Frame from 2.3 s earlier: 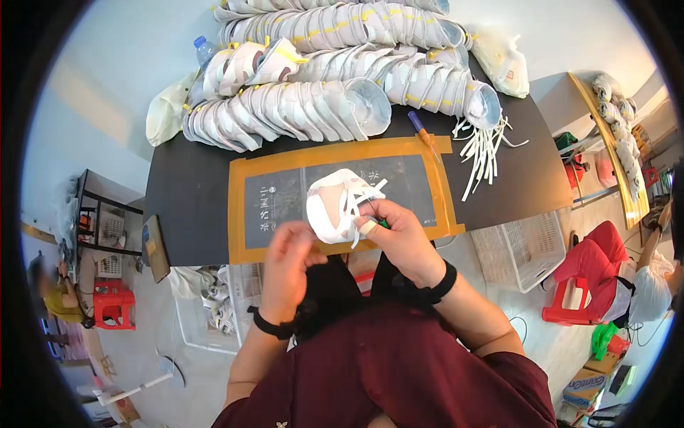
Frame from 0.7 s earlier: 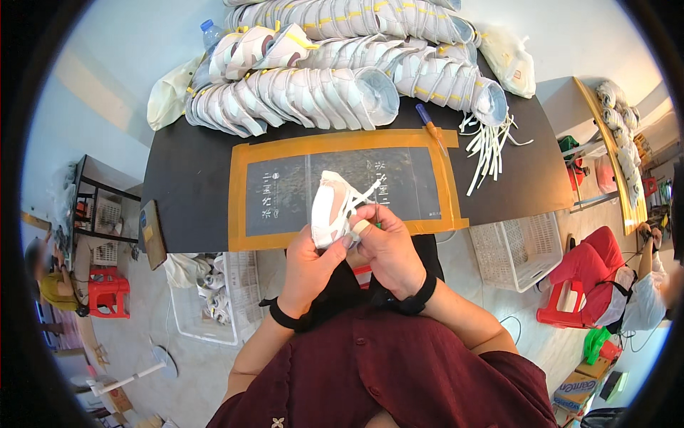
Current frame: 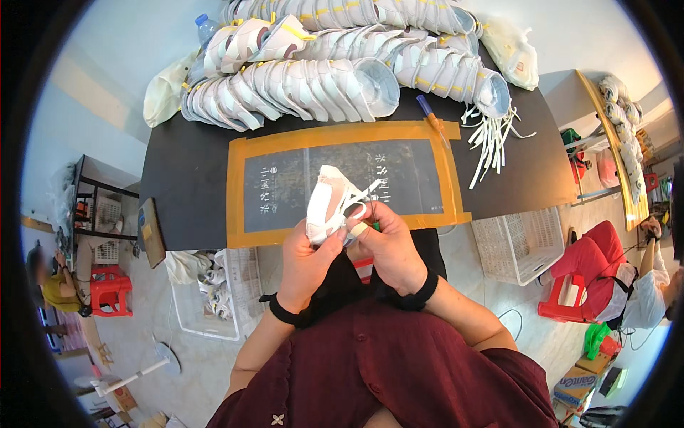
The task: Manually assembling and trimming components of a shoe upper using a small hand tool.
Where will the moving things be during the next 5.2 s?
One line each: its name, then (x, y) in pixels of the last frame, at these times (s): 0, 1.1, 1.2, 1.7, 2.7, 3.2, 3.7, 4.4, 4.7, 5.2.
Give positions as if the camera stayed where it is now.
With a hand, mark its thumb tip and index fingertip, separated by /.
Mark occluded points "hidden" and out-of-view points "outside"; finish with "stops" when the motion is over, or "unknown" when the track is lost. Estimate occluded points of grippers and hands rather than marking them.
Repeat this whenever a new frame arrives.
white and pink laced shoe upper: (332, 204) (325, 202) (322, 199) (322, 190) (319, 188) (310, 184) (310, 180) (309, 183) (310, 185) (307, 178)
small green-handled lacing tool: (375, 224) (372, 211) (370, 207) (347, 214) hidden hidden hidden hidden hidden hidden
left hand: (341, 234)/(339, 218) (336, 225)/(332, 213) (333, 224)/(329, 211) (332, 214)/(330, 204) (323, 209)/(321, 201) (309, 206)/(313, 199) (309, 205)/(308, 202) stops
right hand: (350, 221)/(353, 218) (364, 219)/(363, 225) (365, 221)/(363, 227) (359, 225)/(355, 216) (349, 222)/(349, 215) (325, 218)/(319, 200) (323, 211)/(320, 197) (324, 203)/(316, 197) (319, 205)/(317, 194) (326, 211)/(323, 199)

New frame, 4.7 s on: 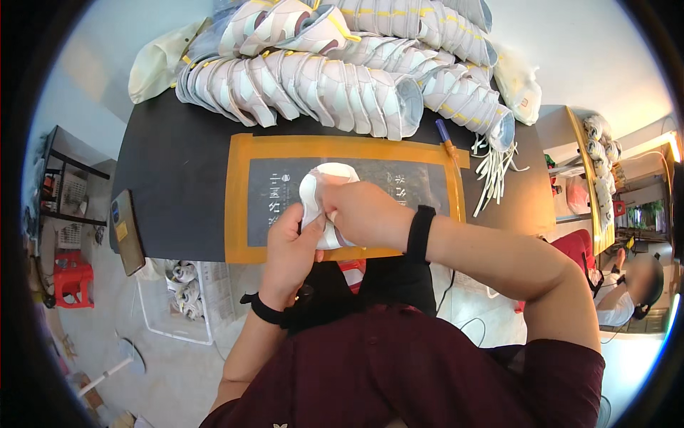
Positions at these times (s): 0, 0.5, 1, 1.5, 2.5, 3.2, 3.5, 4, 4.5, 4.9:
white and pink laced shoe upper: (322, 197) (321, 190) (337, 218) (341, 234) (352, 229) (353, 227) (349, 256) (363, 261) (351, 227) (341, 236)
small green-handled lacing tool: hidden hidden (398, 247) (389, 252) (388, 263) (412, 262) (413, 215) (422, 240) stops
left hand: (321, 215)/(323, 217) (322, 215)/(322, 214) (329, 235)/(326, 213) (343, 248)/(345, 228) (344, 225)/(353, 218) (332, 221)/(343, 211) (318, 239)/(335, 227) (302, 244)/(329, 224) (384, 266)/(354, 219) (302, 243)/(321, 203)
right hand: (330, 219)/(326, 207) (339, 228)/(337, 215) (374, 244)/(370, 233) (370, 258)/(358, 232) (377, 266)/(376, 259) (392, 268)/(389, 262) (430, 212)/(415, 209) (404, 242)/(389, 238) (396, 217)/(378, 203) (396, 234)/(393, 223)

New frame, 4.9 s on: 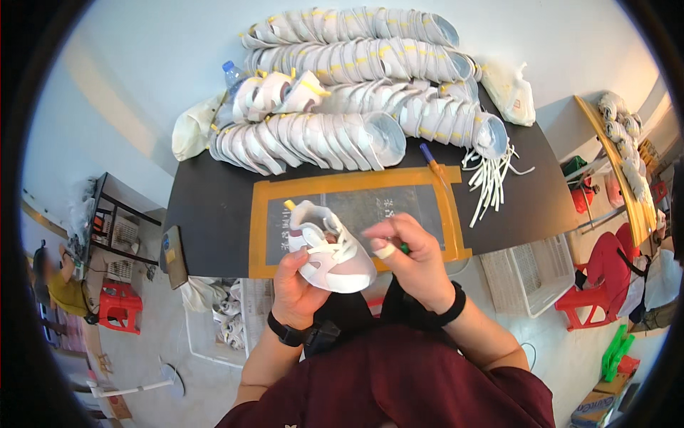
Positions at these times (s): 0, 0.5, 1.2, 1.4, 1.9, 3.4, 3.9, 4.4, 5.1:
white and pink laced shoe upper: (330, 249) (336, 259) (332, 265) (332, 266) (331, 266) (313, 244) (318, 224) (318, 227) (308, 217)
small green-handled lacing tool: (402, 247) (381, 252) (376, 262) (374, 265) (373, 267) (343, 252) hidden hidden hidden
left hand: (295, 252)/(315, 225) (336, 268)/(332, 235) (337, 278)/(333, 236) (339, 277)/(332, 234) (342, 277)/(334, 238) (330, 255)/(326, 236) (335, 234)/(335, 222) (335, 235)/(332, 224) (323, 225)/(322, 213)
right hand: (372, 244)/(370, 236) (356, 258)/(361, 254) (350, 268)/(358, 267) (351, 271)/(356, 267) (350, 274)/(355, 269) (354, 261)/(352, 258) (342, 242)/(347, 234) (341, 231)/(341, 224) (333, 222)/(332, 216)

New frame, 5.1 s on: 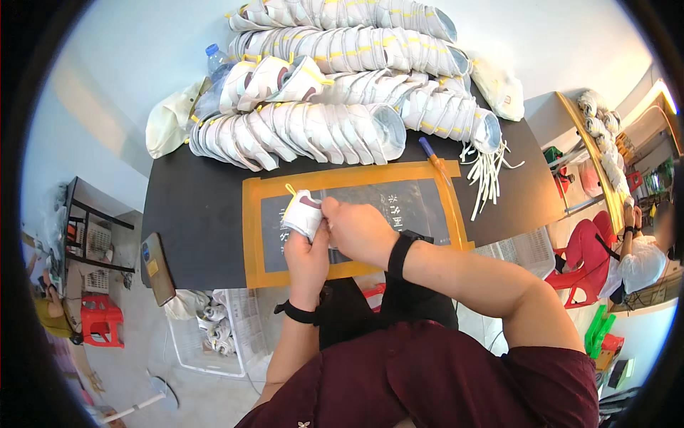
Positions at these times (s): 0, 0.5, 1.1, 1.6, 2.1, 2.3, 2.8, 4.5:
white and pink laced shoe upper: (306, 216) (307, 221) (305, 224) (299, 224) (301, 217) (312, 227) (344, 267) (333, 262)
small green-handled lacing tool: hidden (328, 220) hidden hidden hidden hidden (366, 244) hidden
left hand: (324, 224)/(321, 211) (314, 220)/(313, 207) (320, 228)/(318, 215) (315, 232)/(312, 217) (315, 225)/(309, 207) (316, 227)/(316, 212) (343, 266)/(339, 228) (292, 266)/(319, 231)
right hand: (333, 221)/(332, 214) (340, 224)/(338, 219) (331, 221)/(339, 223) (324, 228)/(325, 221) (326, 224)/(328, 217) (358, 247)/(357, 238) (357, 264)/(345, 254) (361, 285)/(363, 261)

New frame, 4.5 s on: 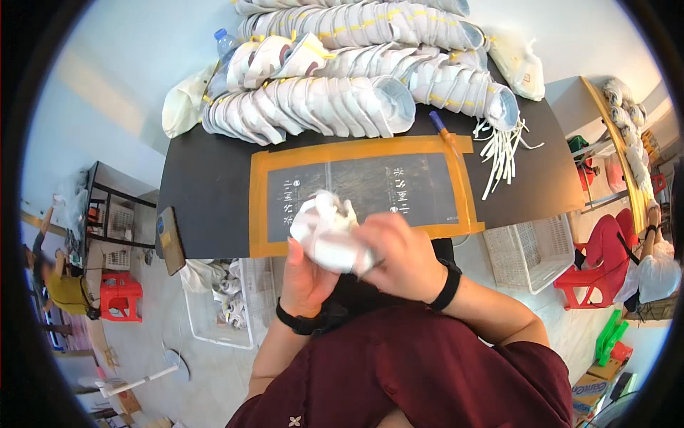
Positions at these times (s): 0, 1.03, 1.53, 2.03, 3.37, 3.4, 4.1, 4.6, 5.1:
white and pink laced shoe upper: (329, 232) (354, 189) (349, 194) stops
left hand: (288, 234)/(320, 201) (338, 202)/(352, 188) (341, 186)/(345, 178) (333, 178)/(339, 172) (337, 181)/(340, 174) (336, 180)/(339, 174) (334, 178)/(329, 176) stops
right hand: (357, 258)/(358, 233) (364, 232)/(354, 216) (355, 233)/(351, 214) (337, 234)/(351, 198) (353, 229)/(351, 206) (353, 228)/(352, 208) (351, 223)/(351, 200) stops

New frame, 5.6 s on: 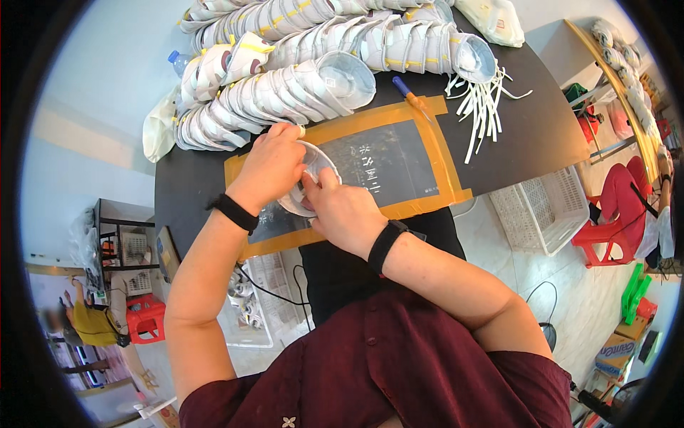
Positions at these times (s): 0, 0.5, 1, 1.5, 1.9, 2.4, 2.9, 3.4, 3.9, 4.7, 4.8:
white and pink laced shoe upper: (310, 180) (305, 177) (301, 179) (298, 183) (299, 183) (291, 182) (294, 185) (292, 185) (300, 186) stops
left hand: (302, 167)/(293, 163) (302, 172)/(291, 165) (294, 168)/(284, 169) (289, 171)/(281, 170) (292, 174)/(283, 174) (285, 172)/(280, 170) (289, 171)/(285, 169) (287, 174)/(286, 172) (277, 191)/(279, 176) (283, 195)/(275, 192) (285, 198)/(278, 195)
right hand: (317, 207)/(313, 181) (314, 206)/(316, 185) (310, 209)/(308, 183) (303, 195)/(312, 186) (307, 196)/(314, 184) (301, 211)/(302, 178) (306, 213)/(299, 174) (311, 215)/(304, 182) (320, 218)/(304, 191) (326, 224)/(304, 202) (327, 226)/(303, 203)

